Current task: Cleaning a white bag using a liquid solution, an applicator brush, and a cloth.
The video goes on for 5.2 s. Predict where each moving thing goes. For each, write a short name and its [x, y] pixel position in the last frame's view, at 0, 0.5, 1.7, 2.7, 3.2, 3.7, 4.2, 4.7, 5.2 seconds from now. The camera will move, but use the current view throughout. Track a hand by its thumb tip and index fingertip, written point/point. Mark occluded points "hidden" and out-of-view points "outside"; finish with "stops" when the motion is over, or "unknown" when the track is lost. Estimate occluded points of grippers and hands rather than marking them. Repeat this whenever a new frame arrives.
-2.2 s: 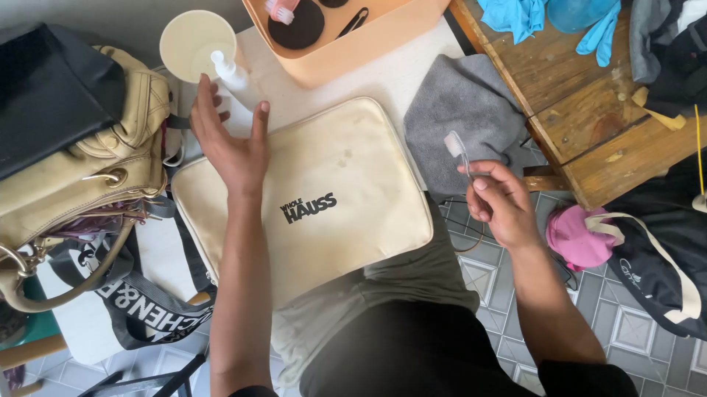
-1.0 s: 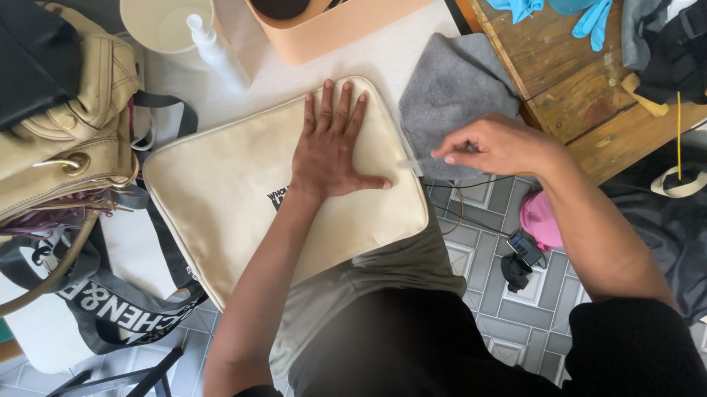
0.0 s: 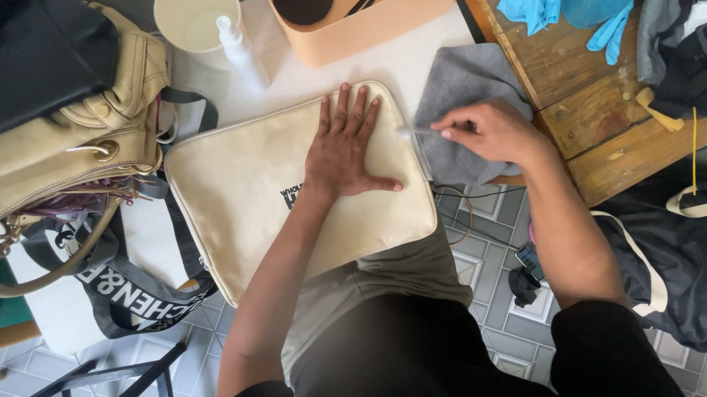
clear toothbrush: [426, 131] [417, 108] [384, 140] [396, 123] [400, 126] [397, 121] stops
left hand: [406, 190]/[379, 101] [406, 190]/[373, 100] [363, 183]/[324, 97] stops
right hand: [444, 140]/[435, 135] [429, 115]/[421, 108] [397, 154]/[383, 138] [399, 144]/[396, 125] [411, 145]/[406, 128] [406, 137]/[401, 124] stops

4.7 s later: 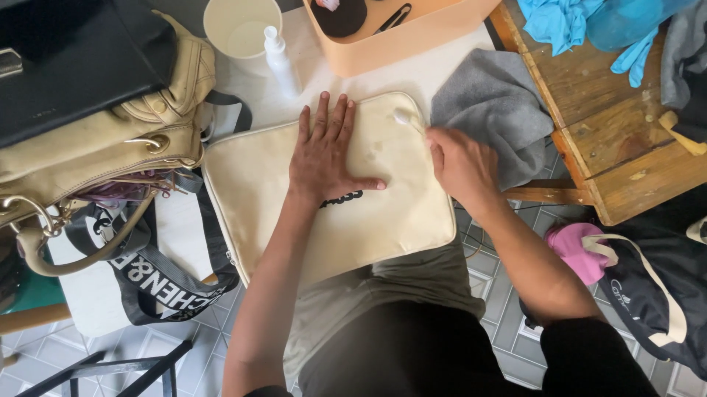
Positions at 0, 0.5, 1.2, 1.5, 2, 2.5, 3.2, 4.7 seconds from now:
clear toothbrush: [422, 130] [422, 128] [389, 164] [394, 162] [394, 162] [407, 139] [405, 168] [403, 190]
left hand: [390, 189]/[352, 105] [389, 189]/[352, 105] [387, 188]/[351, 104] [388, 188]/[352, 104] [389, 188]/[351, 104] [389, 188]/[352, 105] [389, 190]/[350, 104] [371, 150]/[351, 101]
right hand: [432, 147]/[426, 132] [433, 145]/[425, 132] [403, 181]/[392, 166] [408, 177]/[396, 162] [408, 183]/[394, 164] [411, 163]/[408, 144] [415, 186]/[407, 172] [416, 207]/[406, 198]

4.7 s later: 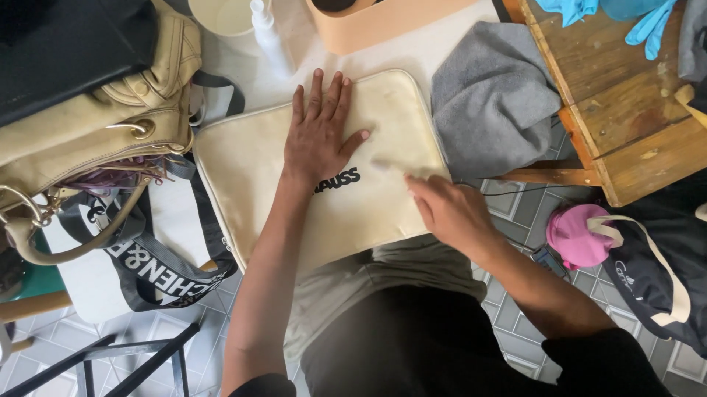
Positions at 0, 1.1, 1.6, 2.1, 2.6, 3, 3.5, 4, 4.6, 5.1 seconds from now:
clear toothbrush: [402, 173] [447, 173] [446, 184] [448, 172] [451, 175] [448, 182] [452, 172] [449, 171] [432, 189] [452, 183]
left hand: [369, 132]/[347, 81] [399, 151]/[410, 109] [426, 192]/[430, 121] unknown
right hand: [416, 191]/[405, 182] [455, 189]/[453, 178] [460, 207]/[452, 196] [460, 194]/[456, 180] [460, 198]/[459, 183] [459, 205]/[454, 193] [460, 193]/[459, 183] [455, 195]/[453, 180] [443, 209]/[435, 194] [460, 202]/[446, 189]

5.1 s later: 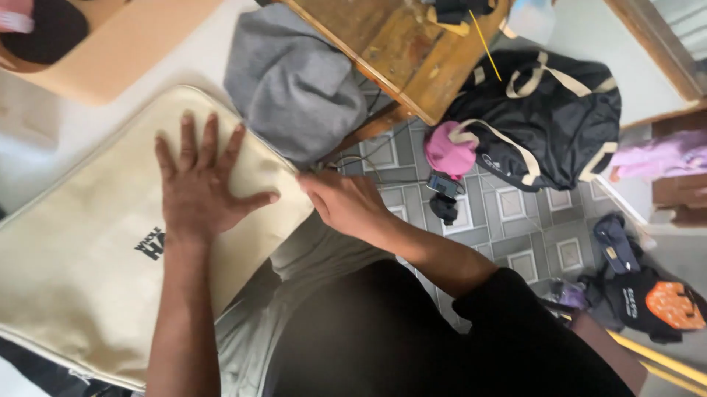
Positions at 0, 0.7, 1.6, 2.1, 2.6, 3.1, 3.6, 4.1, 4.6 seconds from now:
clear toothbrush: [294, 173] [290, 163] [289, 183] [258, 96] [261, 106] stops
left hand: [279, 198]/[243, 127] [280, 192]/[238, 120] [277, 191]/[237, 119] [200, 196]/[203, 179] outside outside outside outside outside
right hand: [313, 186]/[295, 181] [305, 190]/[293, 165] [310, 196]/[294, 187] [286, 122]/[265, 97] [270, 147]/[256, 122] [255, 240]/[243, 237] [17, 381]/outside outside outside

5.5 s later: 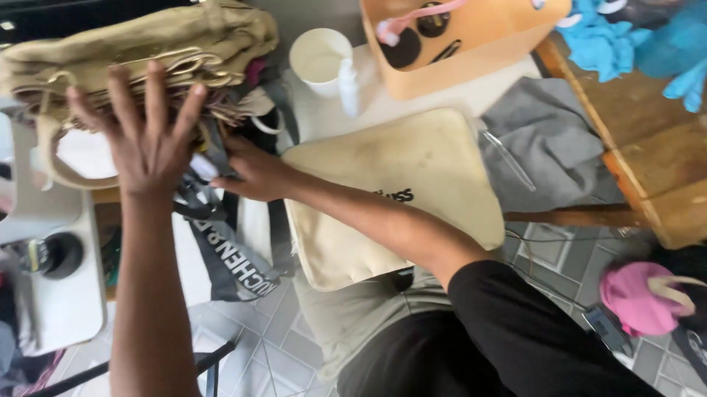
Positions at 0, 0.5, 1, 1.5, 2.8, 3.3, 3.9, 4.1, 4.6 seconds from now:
small yellow bee bag: [203, 148] [211, 173] [301, 175] [329, 146] [655, 245] [675, 260] [666, 246] [666, 244] [572, 195]
tan leather handbag: [144, 55] [141, 62] [143, 63] [163, 103] [209, 99] [208, 107] [194, 131] [195, 129] [198, 125]
black leather handbag: [77, 15] [56, 28] [90, 21] [130, 58] [203, 54] [204, 59] [177, 67] [178, 69] [193, 69]
grey strap with buckle: [218, 149] [224, 145] [277, 150] [305, 143] [351, 170] stops
left hand: [203, 88]/[202, 93] [187, 94]/[186, 88] [182, 100]/[186, 94] [193, 143]/[220, 127] [232, 171]/[202, 151] [219, 153]/[202, 155] [274, 199]/[227, 168] [301, 203]/[274, 179] [237, 149]/[167, 141]
right hand: [212, 183]/[200, 156] [260, 143]/[255, 146] [294, 131]/[266, 116] [330, 173]/[357, 106] [613, 182]/[623, 179] [642, 188]/[653, 194] [633, 181]/[642, 183] [633, 177]/[644, 177] [620, 168]/[585, 153]

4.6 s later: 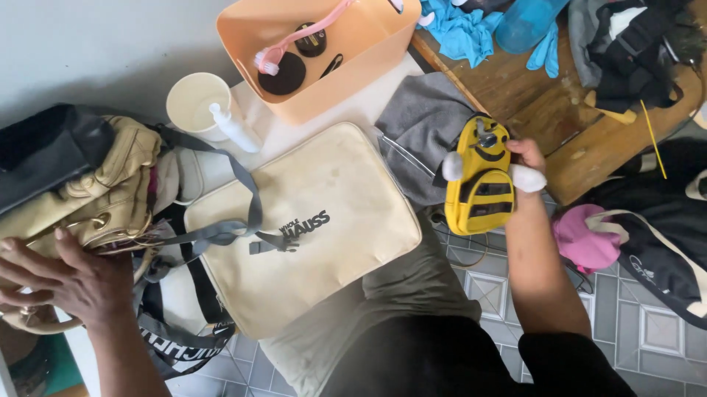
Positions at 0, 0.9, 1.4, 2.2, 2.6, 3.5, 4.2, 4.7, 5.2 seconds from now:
clear toothbrush: [404, 153] [404, 153] [404, 153] [404, 153] [404, 153] [427, 160] [438, 191] [403, 208] [405, 194]
small yellow bee bag: [482, 176] [615, 139] [450, 82] outside [4, 163] [4, 163] hidden hidden hidden
black leather handbag: [50, 152] [69, 146] stops
grey strap with buckle: [253, 218] [253, 218] [253, 218] [253, 218] [253, 218] [191, 218] [152, 244] [190, 241] [190, 241]
left hand: [141, 214]/[52, 230] [177, 282]/[102, 294] [271, 256]/[258, 246] outside unknown
right hand: [510, 144]/[479, 136] [689, 128]/[650, 106] [506, 59]/[494, 27] [405, 150]/[405, 105] [420, 171]/[419, 155] [440, 181]/[443, 175] [453, 195]/[447, 195] [423, 228]/[411, 208] [427, 229]/[410, 207]

